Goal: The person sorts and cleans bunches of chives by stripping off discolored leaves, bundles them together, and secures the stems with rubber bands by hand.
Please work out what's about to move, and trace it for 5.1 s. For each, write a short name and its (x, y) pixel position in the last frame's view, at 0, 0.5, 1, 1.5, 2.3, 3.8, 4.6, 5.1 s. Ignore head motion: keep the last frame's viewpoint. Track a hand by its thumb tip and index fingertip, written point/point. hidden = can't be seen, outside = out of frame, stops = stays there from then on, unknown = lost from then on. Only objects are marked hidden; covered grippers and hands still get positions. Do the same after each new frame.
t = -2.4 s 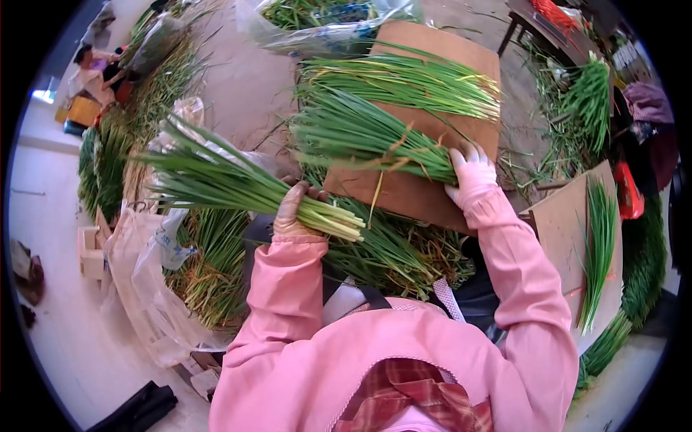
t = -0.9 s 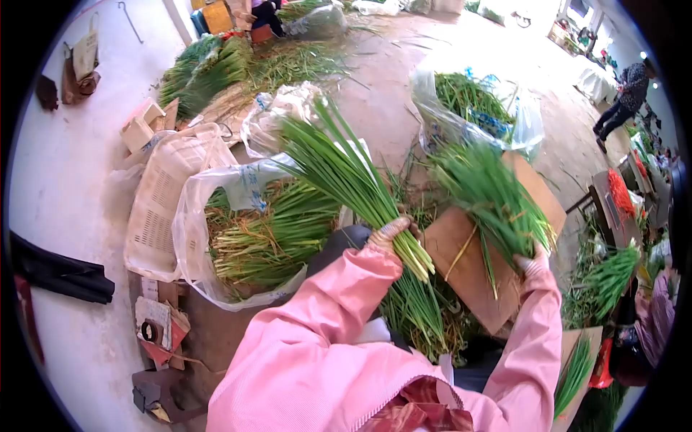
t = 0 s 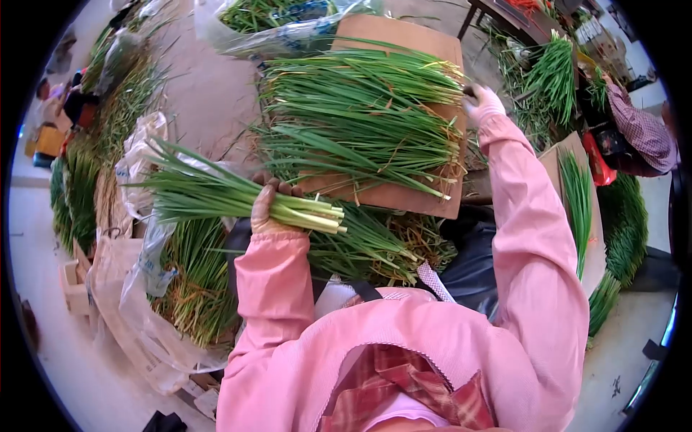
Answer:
thick bunch of cleaned chives: (238, 198) (249, 185) (235, 187) (234, 191) (242, 190) (313, 200) (228, 268) (275, 254)
loose bunch of yellow-stemmed chives: (373, 78) (372, 80) (404, 13) (360, 96) (391, 120) stops
left hand: (269, 189)/(258, 178) (283, 188)/(273, 174) (282, 188)/(270, 174) (281, 189)/(276, 179) (282, 203)/(283, 185) (367, 231)/(359, 213) (251, 263)/(254, 232) (341, 324)/(339, 285)
right hand: (463, 101)/(468, 92) (434, 128)/(431, 91) (469, 83)/(455, 65) (436, 125)/(435, 105) (440, 144)/(443, 127) (380, 257)/(379, 246) (425, 211)/(429, 196) (444, 167)/(443, 156)

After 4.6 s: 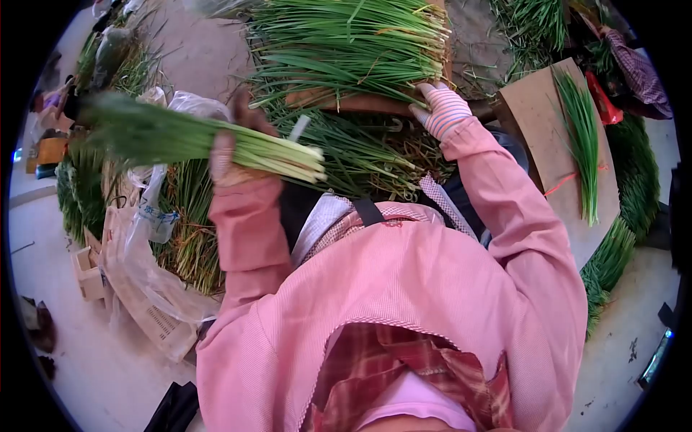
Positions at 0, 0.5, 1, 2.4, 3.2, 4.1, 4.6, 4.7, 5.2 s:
thick bunch of cleaned chives: (205, 140) (251, 126) (301, 99) outside (352, 46) (595, 129) (601, 154) (607, 160) (633, 186)
left hand: (227, 131)/(231, 105) (323, 201)/(318, 157) (347, 113)/(344, 103) (368, 20)/(386, 11) (428, 52)/(434, 53) (495, 4)/outside (581, 198)/(591, 174) (583, 216)/(591, 192) (542, 277)/(541, 275)
right hand: (413, 106)/(416, 94) (423, 60)/(422, 53) (404, 105)/(396, 99) (356, 39)/outside (447, 126)/(455, 77) (598, 204)/(612, 188) (598, 203)/(597, 191) (600, 205)/(600, 192) (626, 201)/(627, 185)

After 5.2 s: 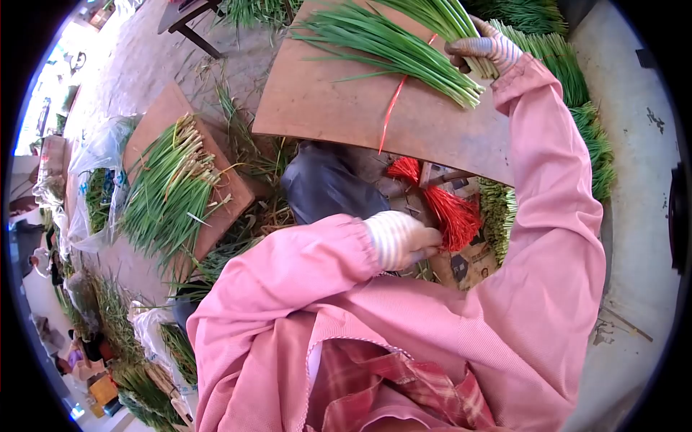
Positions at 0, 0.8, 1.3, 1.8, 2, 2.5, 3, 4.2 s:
thick bunch of cleaned chives: (443, 16) (373, 42) (383, 48) (378, 59) (375, 62) (375, 64) (376, 58) (378, 47)
left hand: (429, 249)/(432, 241) (261, 271)/(256, 267) (278, 258)/(273, 244) (259, 112)/(256, 107) (290, 32)/(286, 29) (265, 32)/(262, 34) (273, 58)/(273, 45) (240, 148)/(241, 145)
right hand: (452, 45)/(442, 23) (431, 91)/(435, 45) (444, 102)/(444, 52) (427, 96)/(433, 51) (429, 94)/(432, 48) (430, 93)/(432, 51) (429, 92)/(431, 51) (429, 86)/(434, 48)

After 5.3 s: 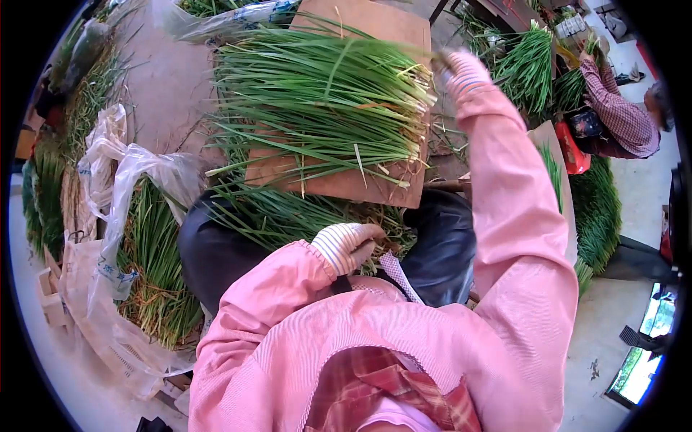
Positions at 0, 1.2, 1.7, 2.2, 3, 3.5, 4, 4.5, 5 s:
loose bunch of yellow-stemmed chives: (335, 67) (335, 67) (335, 67) (335, 67) (335, 67) (339, 53) (445, 46) outside (342, 123)
thin bunch of cleaned chives: hidden (382, 207) (114, 256) (266, 202) (215, 197) (196, 189) (198, 192) (202, 186) (221, 226)
left hand: (370, 245)/(380, 236) (396, 248)/(398, 230) (139, 240)/(135, 198) (283, 180)/(289, 175) (256, 180)/(258, 171) (259, 179)/(260, 170) (244, 179)/(246, 170) (258, 179)/(259, 169) (277, 228)/(283, 210)
right hand: (434, 65)/(434, 62) (384, 275)/(379, 265) (361, 267)/(371, 253) (401, 129)/(403, 108) (419, 115)/(422, 99) (433, 61)/(434, 55) (550, 52)/(548, 43) (528, 49)/(521, 37) (455, 135)/(446, 141)

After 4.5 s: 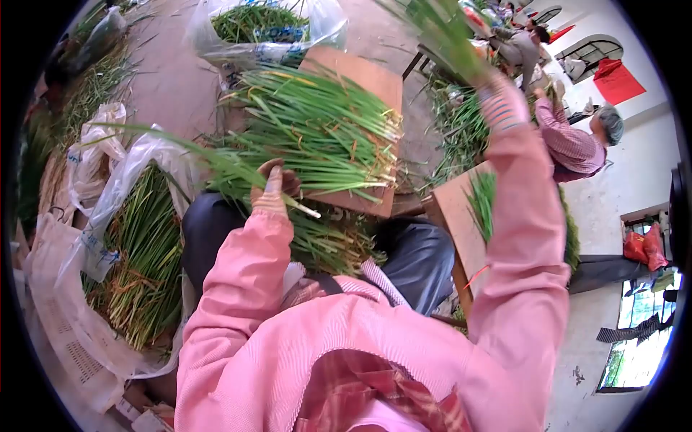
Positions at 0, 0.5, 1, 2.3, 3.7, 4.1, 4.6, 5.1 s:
loose bunch of yellow-stemmed chives: (443, 32) (334, 110) stops
thin bunch of cleaned chives: (227, 164) (251, 185) (290, 165) (204, 182) (269, 191) (270, 190) (312, 185) (292, 184)
left hand: (277, 166)/(276, 161) (296, 194)/(299, 185) (331, 190)/(323, 189) (245, 176)/(238, 180) (311, 200)/(311, 195) (313, 201)/(312, 195) (343, 209)/(335, 212) (329, 209)/(326, 211)
right hand: (469, 86)/(465, 80) (420, 150)/(413, 157) (367, 202)/(361, 199) (344, 253)/(351, 247) (401, 136)/(403, 133) (407, 131)/(406, 132) (346, 240)/(344, 229) (353, 215)/(345, 214)

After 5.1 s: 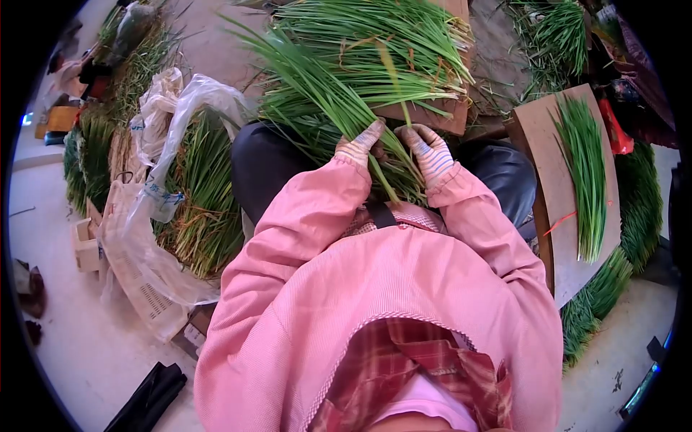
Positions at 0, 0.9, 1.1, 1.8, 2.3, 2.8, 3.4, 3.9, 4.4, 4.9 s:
loose bunch of yellow-stemmed chives: (378, 24) (378, 24) (378, 24) (378, 24) (378, 24) (381, 12) outside (352, 30) (364, 34) (367, 40)
thin bunch of cleaned chives: (335, 99) (275, 91) (305, 81) (263, 83) (323, 58) (324, 61) (350, 32) (239, 119) (230, 110) (276, 98)
left hand: (380, 123)/(379, 126) (290, 72)/(296, 85) (339, 83)/(346, 89) (330, 88)/(331, 86) (379, 88)/(380, 86) (375, 86)/(376, 87) (384, 61)/(383, 59) (311, 96)/(308, 87) (309, 96)/(312, 84) (333, 107)/(342, 103)
right hand: (408, 130)/(400, 130) (468, 67)/(474, 65) (469, 63)/(478, 61) (444, 72)/(453, 53) (421, 66)/(414, 50) (445, 38)/(441, 4) (474, 14)/(478, 0) (411, 92)/(421, 45) (468, 42)/(470, 38) (427, 85)/(430, 70)

